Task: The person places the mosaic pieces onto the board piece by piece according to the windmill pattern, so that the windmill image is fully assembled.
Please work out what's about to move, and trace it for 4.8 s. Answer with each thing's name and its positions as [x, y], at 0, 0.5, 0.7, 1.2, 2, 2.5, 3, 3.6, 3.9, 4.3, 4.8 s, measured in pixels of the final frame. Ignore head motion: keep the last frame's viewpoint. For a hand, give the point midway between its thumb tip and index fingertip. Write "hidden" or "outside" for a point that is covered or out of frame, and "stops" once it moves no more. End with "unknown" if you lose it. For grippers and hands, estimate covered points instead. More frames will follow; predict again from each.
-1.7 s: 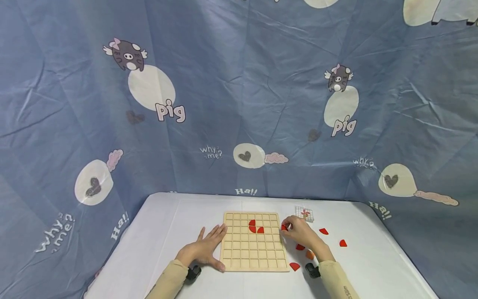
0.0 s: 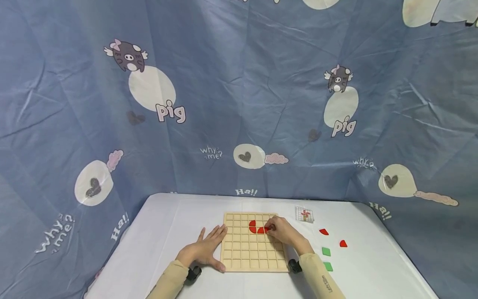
right hand: [261, 230] [261, 231] [261, 231] [261, 230] [279, 225] [307, 223] [318, 230] [319, 232] stops

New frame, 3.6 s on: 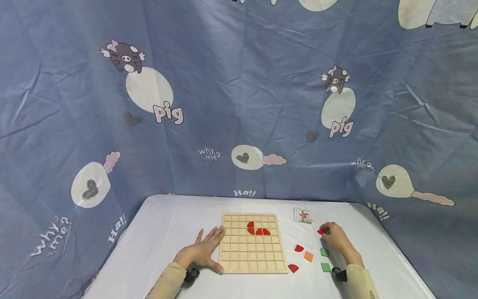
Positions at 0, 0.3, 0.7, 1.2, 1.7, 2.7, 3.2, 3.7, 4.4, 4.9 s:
red quarter-circle mosaic piece: [322, 232] [321, 231] [321, 231] [320, 231] [315, 231] [263, 233] [246, 237] stops
right hand: [317, 233] [317, 233] [317, 235] [316, 235] [311, 233] [257, 235] [241, 239] stops

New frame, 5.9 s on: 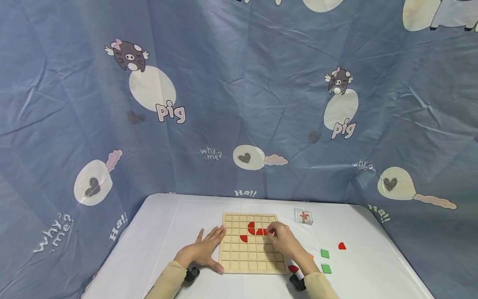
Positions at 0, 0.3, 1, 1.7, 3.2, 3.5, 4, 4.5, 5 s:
red quarter-circle mosaic piece: [299, 249] [299, 249] [299, 249] [299, 249] [298, 246] [298, 245] [297, 245] [296, 242] [275, 240]
right hand: [263, 233] [281, 235] [294, 246] [293, 244] [293, 247] [292, 246] [292, 247] [289, 244] [269, 241]

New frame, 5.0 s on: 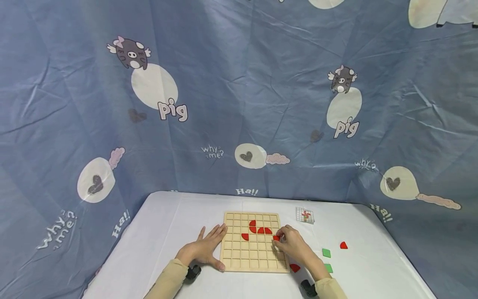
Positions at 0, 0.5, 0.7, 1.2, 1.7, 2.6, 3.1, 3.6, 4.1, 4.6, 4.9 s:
red quarter-circle mosaic piece: [276, 238] [257, 238] [254, 238] stops
right hand: [270, 240] [251, 240] [248, 239] [247, 239] [245, 238] [247, 238] [246, 236] [248, 234] [274, 235] [290, 251] [290, 261]

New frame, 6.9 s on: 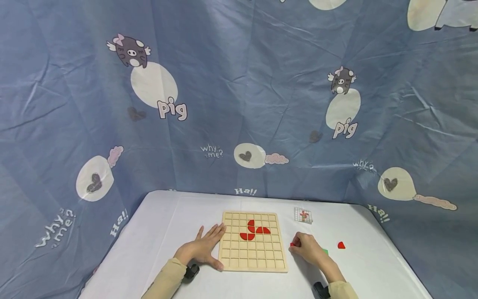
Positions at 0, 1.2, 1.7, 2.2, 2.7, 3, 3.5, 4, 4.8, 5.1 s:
red quarter-circle mosaic piece: [293, 244] [292, 243] [291, 244] [293, 245] [295, 243] [295, 244] [294, 243] [271, 238] [261, 237] [260, 236]
right hand: [287, 247] [284, 244] [286, 243] [287, 245] [288, 245] [288, 245] [288, 245] [265, 240] [255, 239] [254, 238]

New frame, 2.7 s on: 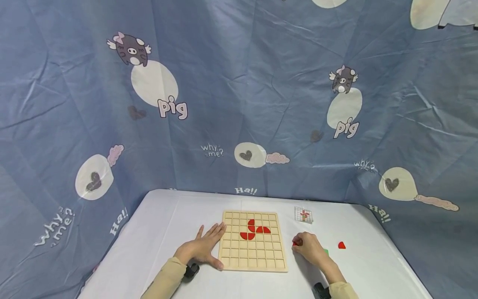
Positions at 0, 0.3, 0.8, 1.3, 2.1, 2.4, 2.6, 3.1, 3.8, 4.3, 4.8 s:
red quarter-circle mosaic piece: [295, 243] [295, 244] [295, 243] [271, 238] [261, 236] stops
right hand: [288, 245] [288, 245] [288, 245] [265, 240] [255, 239] [254, 238] [254, 238] [253, 238] [281, 234] [318, 241] [336, 244]

